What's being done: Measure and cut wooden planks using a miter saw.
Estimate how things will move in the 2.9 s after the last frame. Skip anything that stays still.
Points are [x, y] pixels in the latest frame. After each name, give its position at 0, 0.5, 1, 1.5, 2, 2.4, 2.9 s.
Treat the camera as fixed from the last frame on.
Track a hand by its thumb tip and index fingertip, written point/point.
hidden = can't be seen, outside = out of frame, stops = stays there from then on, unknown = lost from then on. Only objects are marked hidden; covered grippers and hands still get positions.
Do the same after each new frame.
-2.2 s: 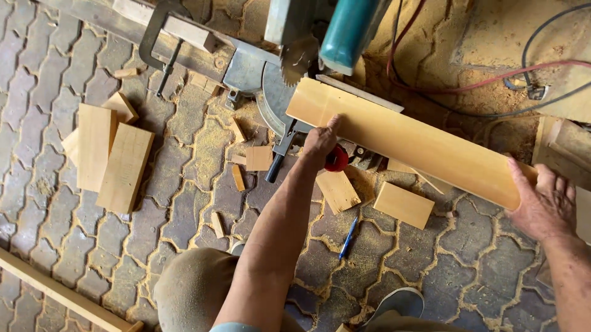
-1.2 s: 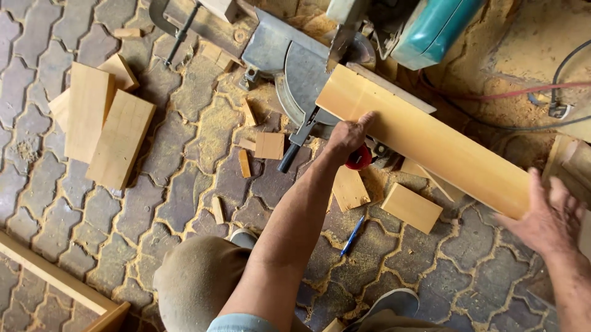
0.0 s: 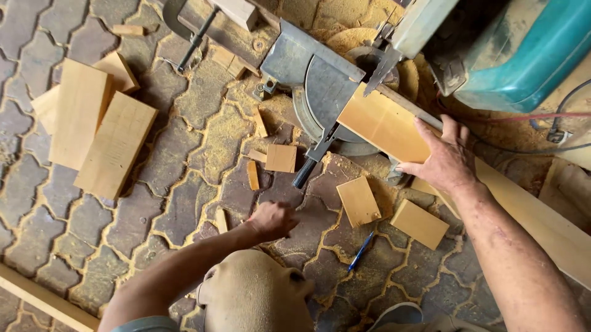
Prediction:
miter saw with teal handle: [480, 51] [480, 51] [480, 51] [480, 51] [448, 69] [427, 82] [407, 108]
left hand: [298, 219]/[287, 221] [352, 109]/[338, 126] [351, 112]/[337, 126] outside/[314, 25] unknown
right hand: [400, 174]/[417, 121] [399, 172]/[457, 110] [403, 177]/[443, 110] [399, 174]/[415, 126] [394, 168]/[416, 122] [395, 166]/[421, 124] [404, 155]/[429, 134]

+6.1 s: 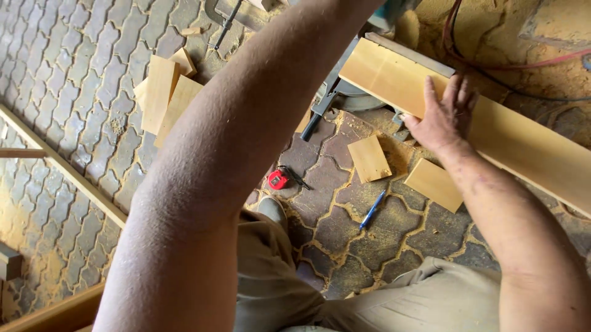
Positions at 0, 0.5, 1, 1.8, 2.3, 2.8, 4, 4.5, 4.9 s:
long wooden plank: [485, 127] [487, 119] [495, 120] [484, 117] [416, 94] [427, 86] [423, 73] [417, 73] [424, 77]
right hand: [403, 118]/[432, 74] [395, 105]/[437, 59] [413, 116]/[442, 67] [440, 144]/[473, 93] [405, 136]/[448, 88] outside outside outside unknown

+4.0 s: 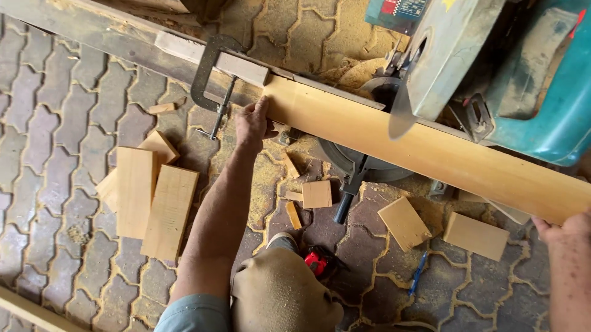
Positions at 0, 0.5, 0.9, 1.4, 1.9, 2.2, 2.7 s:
long wooden plank: [434, 152] [437, 159] [444, 162] [422, 162] [368, 132] stops
miter saw with teal handle: [489, 78] [489, 78] [477, 90] [445, 121] [425, 139] [404, 139] [419, 139]
left hand: [266, 99]/[267, 102] [270, 101]/[271, 105] [274, 106]/[275, 112] stops
right hand: outside/[569, 192] outside unknown

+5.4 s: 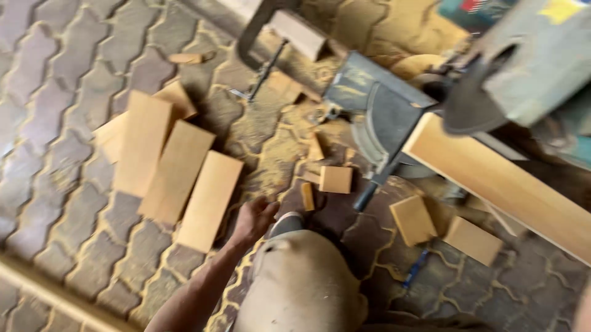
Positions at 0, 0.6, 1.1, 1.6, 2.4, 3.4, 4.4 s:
long wooden plank: hidden [530, 240] [502, 223] [466, 181] [510, 196] [470, 180] [498, 212]
miter saw with teal handle: [531, 69] [531, 69] [531, 69] [531, 69] [531, 69] outside [474, 153]
left hand: [277, 205]/[272, 213] [371, 212]/[364, 214] [366, 149]/[364, 152] [329, 95]/[329, 102] [324, 76]/[323, 90] [330, 83]/[326, 94] [315, 78]/[313, 90]

